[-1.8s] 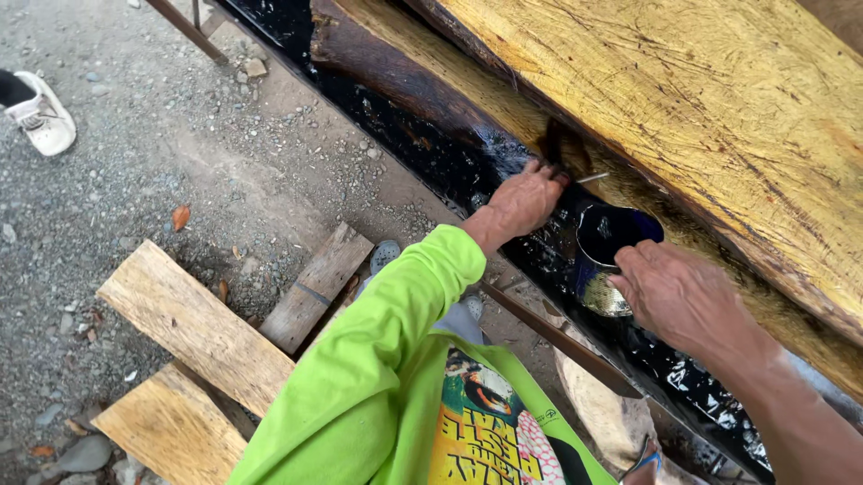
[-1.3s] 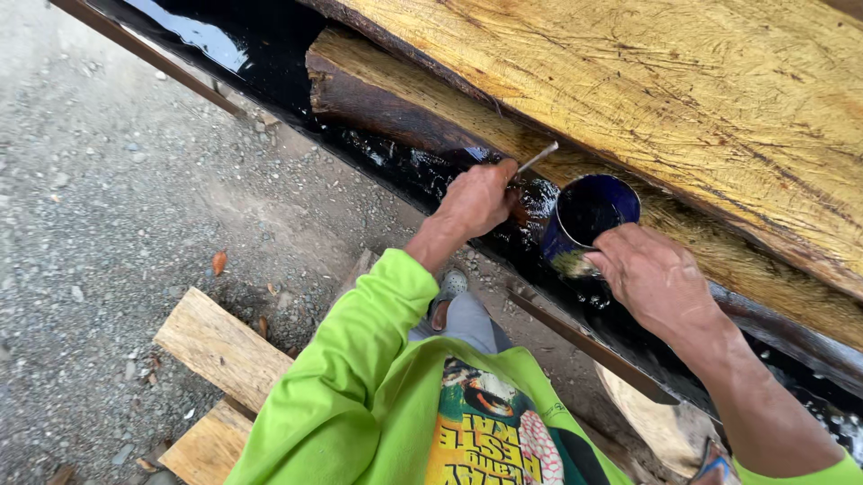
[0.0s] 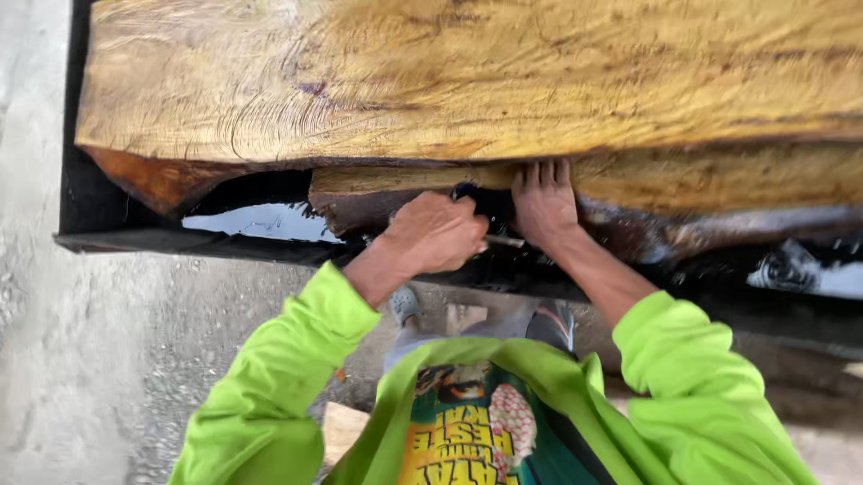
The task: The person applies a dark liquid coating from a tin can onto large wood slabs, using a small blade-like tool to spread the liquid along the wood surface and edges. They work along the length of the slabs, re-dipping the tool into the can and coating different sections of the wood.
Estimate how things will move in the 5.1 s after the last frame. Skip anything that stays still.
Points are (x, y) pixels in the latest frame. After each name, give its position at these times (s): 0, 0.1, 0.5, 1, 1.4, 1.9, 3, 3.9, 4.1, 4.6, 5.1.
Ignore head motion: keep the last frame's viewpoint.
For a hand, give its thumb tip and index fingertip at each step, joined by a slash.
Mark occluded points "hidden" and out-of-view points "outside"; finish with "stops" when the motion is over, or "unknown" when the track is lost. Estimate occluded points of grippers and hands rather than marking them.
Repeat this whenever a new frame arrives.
blue tin can: (461, 197) (477, 199) (447, 186) (442, 187) (427, 188) (441, 196) (443, 197) (456, 212) (468, 210) (473, 216) (432, 221)
small metal blade tool: (499, 240) (518, 243) (472, 227) (478, 224) (462, 223) (483, 238) (483, 244) (537, 251) (554, 256) (556, 261) (471, 265)
left hand: (483, 254)/(468, 242) (496, 250)/(481, 237) (453, 235)/(440, 225) (460, 235)/(442, 226) (445, 233)/(428, 224) (453, 236)/(444, 236) (447, 240)/(443, 236) (504, 243)/(503, 242) (518, 246)/(516, 245) (522, 247)/(516, 247) (445, 255)/(442, 257)
right hand: (513, 220)/(528, 166) (522, 225)/(525, 185) (496, 205)/(493, 190) (490, 213)/(489, 165) (474, 208)/(473, 178) (493, 212)/(487, 173) (551, 205)/(557, 180) (541, 198)/(546, 170) (563, 203)/(555, 177) (551, 203)/(557, 170) (510, 212)/(543, 164)

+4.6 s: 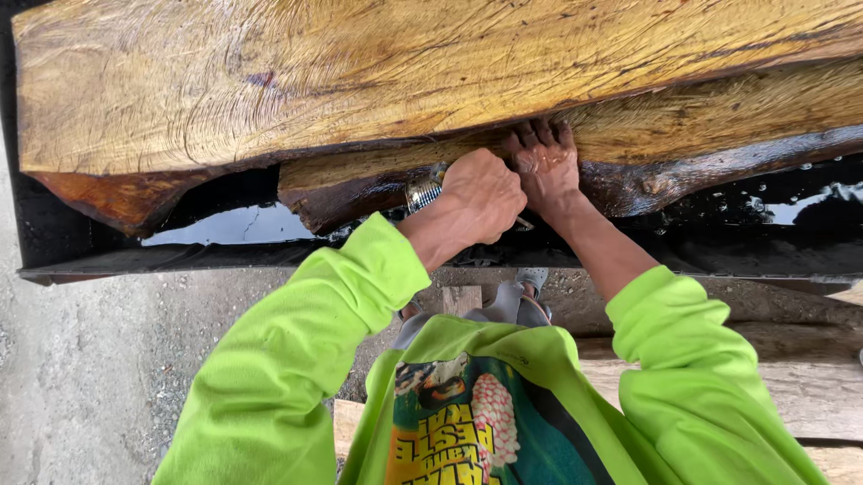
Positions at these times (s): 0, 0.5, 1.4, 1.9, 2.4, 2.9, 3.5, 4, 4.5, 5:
blue tin can: (431, 189) (394, 200) (385, 210) (490, 200) (661, 227) (748, 280) (751, 296) outside outside (848, 175)
small metal blade tool: (522, 222) (440, 240) (450, 248) (484, 238) (437, 187) (472, 185) (499, 182) (500, 180) (490, 178) (470, 177)
left hand: (486, 214)/(480, 214) (412, 233)/(409, 236) (429, 238)/(430, 236) (473, 247)/(463, 231) (436, 215)/(433, 205) (435, 209)/(455, 183) (455, 201)/(483, 181) (459, 198)/(485, 181) (460, 201)/(484, 181) (453, 195)/(476, 178)
right hand: (514, 166)/(515, 130) (473, 180)/(500, 127) (536, 187)/(540, 146) (482, 252)/(484, 233) (635, 267)/(651, 270) (716, 325)/(734, 334) (718, 351)/(735, 359) outside outside (795, 215)/(803, 210)

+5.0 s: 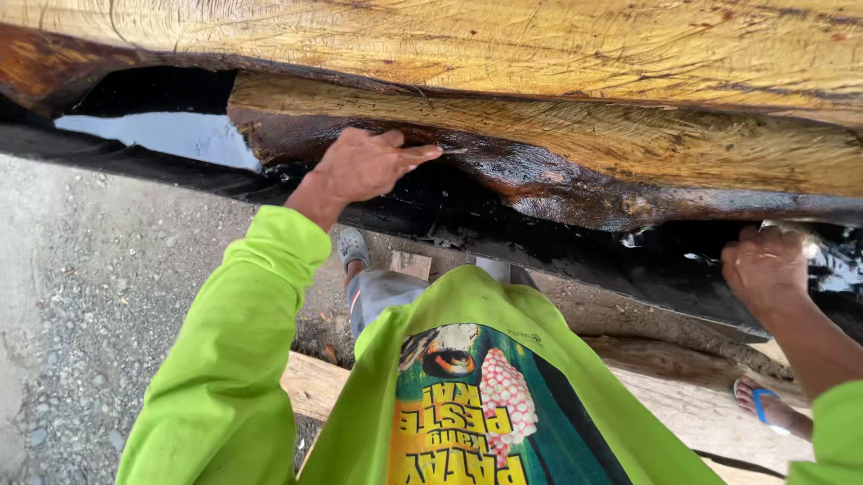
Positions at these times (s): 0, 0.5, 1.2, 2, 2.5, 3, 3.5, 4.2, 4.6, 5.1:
blue tin can: (789, 240) (817, 289) (622, 221) (557, 183) (521, 172) (530, 176) (520, 174) (518, 153) (509, 167) (528, 166)
small metal blade tool: (449, 151) (505, 169) (523, 177) (485, 161) (487, 173) (470, 169) (412, 157) (425, 161) (433, 158) (458, 168)
left hand: (427, 165)/(455, 154) (455, 176)/(487, 165) (463, 176)/(506, 167) (440, 174)/(485, 158) (446, 170)/(480, 164) (423, 178)/(457, 154) (406, 177)/(429, 157) (421, 174)/(427, 166) (413, 163)/(438, 157) (438, 168)/(442, 160)
right hand: (734, 265)/(742, 262) (815, 353)/(816, 325) (632, 262)/(643, 262) (566, 228)/(577, 232) (533, 207)/(537, 206) (540, 214)/(547, 215) (519, 225)/(526, 225) (506, 193)/(519, 205) (507, 205)/(523, 215) (497, 190)/(516, 202)

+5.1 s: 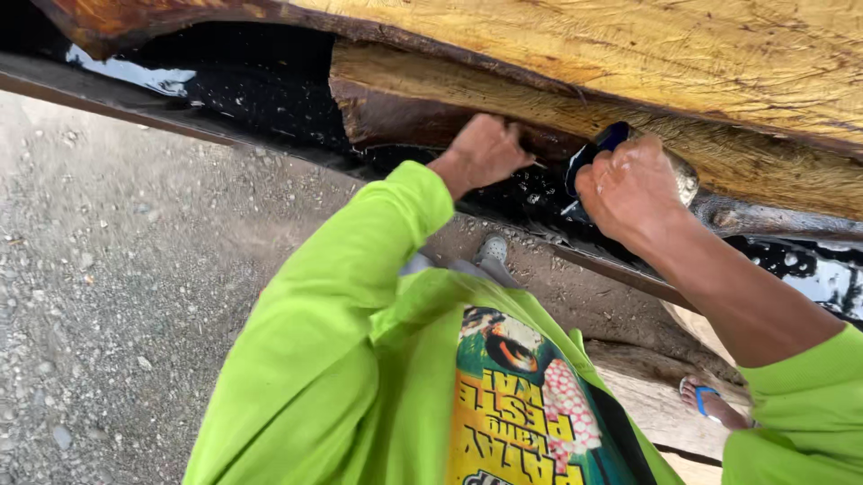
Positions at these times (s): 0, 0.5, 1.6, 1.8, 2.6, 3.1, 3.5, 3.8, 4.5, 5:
blue tin can: (631, 168) (634, 171) (577, 140) (571, 146) (604, 172) (613, 168) (622, 172) (732, 220) outside (835, 282)
small metal blade tool: (537, 164) (513, 153) (456, 127) (468, 126) (486, 135) (498, 141) (508, 148) (496, 151) hidden hidden
left hand: (519, 163)/(517, 155) (505, 162)/(485, 160) (437, 127)/(435, 129) (444, 127)/(454, 125) (446, 143)/(422, 137) (469, 152)/(463, 135) (474, 160)/(483, 137) (447, 161)/(459, 140) (395, 155)/(421, 133) (435, 155)/(455, 140)
right hand: (594, 189)/(611, 201) (572, 185)/(594, 200) (561, 168)/(570, 177) (566, 179)/(571, 183) (591, 220)/(604, 205) (606, 214)/(619, 205) (622, 209)/(625, 207) (695, 257)/(740, 249) (843, 309)/(855, 309) (767, 287)/(781, 296)

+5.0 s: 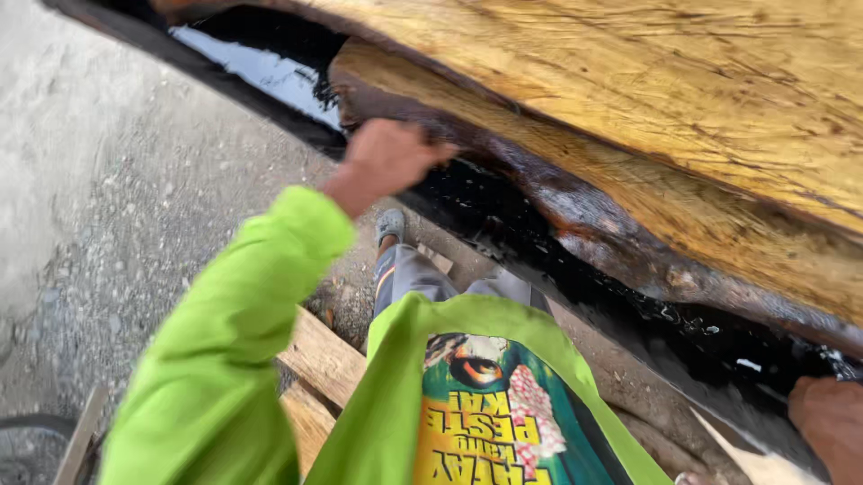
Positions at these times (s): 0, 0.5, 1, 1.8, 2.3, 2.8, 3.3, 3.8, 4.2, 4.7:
blue tin can: outside (838, 381) (832, 406) (620, 248) (553, 202) (492, 162) (435, 119) (402, 112) (394, 111) (392, 110)
small metal blade tool: hidden (474, 156) (491, 159) (521, 170) (475, 150) hidden hidden hidden hidden hidden
left hand: (418, 155)/(446, 146) (451, 160)/(430, 155) (447, 162)/(481, 158) (476, 170)/(506, 153) (458, 152)/(491, 153) (448, 148)/(458, 145) (353, 93)/(351, 107) (367, 113)/(368, 127) (370, 114)/(376, 123) (372, 110)/(375, 118)
right hand: (788, 393)/(804, 409) (753, 336)/(765, 357) (823, 437)/(822, 426) (611, 292)/(629, 282) (557, 237)/(565, 239) (494, 193)/(503, 192) (425, 158)/(442, 142) (398, 139)/(412, 128) (391, 145)/(403, 132) (388, 140)/(396, 128)

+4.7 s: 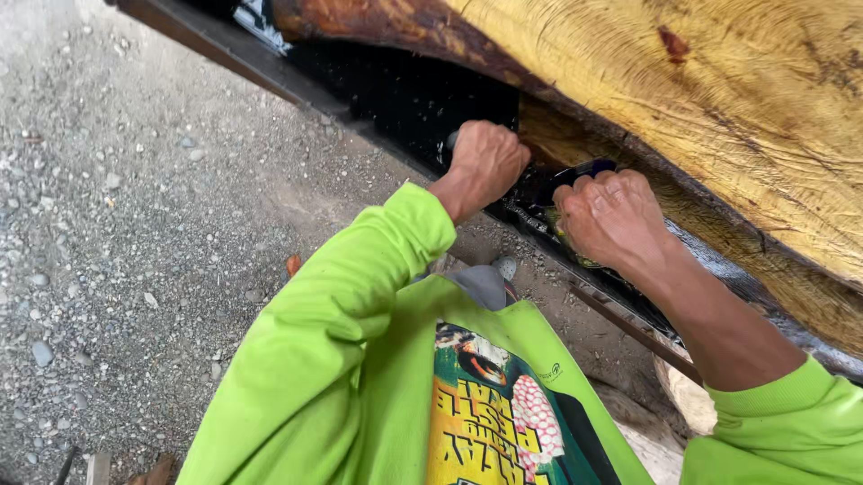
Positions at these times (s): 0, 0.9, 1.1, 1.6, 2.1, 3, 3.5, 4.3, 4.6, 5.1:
blue tin can: (573, 189) (566, 172) (562, 172) (570, 183) (625, 209) (478, 142) (468, 117) (464, 125) (498, 145) (683, 69)
small metal blade tool: hidden hidden hidden hidden hidden (372, 62) (310, 101) (307, 35) stops
left hand: (505, 162)/(501, 168) (508, 148)/(500, 158) (496, 155)/(486, 162) (509, 151)/(500, 158) (508, 162)/(508, 162) (324, 100)/(354, 70) (293, 152)/(297, 108) (262, 48)/(283, 37) (283, 16)/(283, 21) (278, 50)/(299, 22)
right hand: (567, 219)/(576, 207) (558, 211)/(566, 201) (558, 208)/(564, 194) (553, 215)/(566, 223) (556, 180)/(573, 211) (484, 199)/(482, 188) (412, 109)/(424, 113) (468, 171)/(471, 165) (485, 196)/(494, 185) (637, 115)/(661, 121)

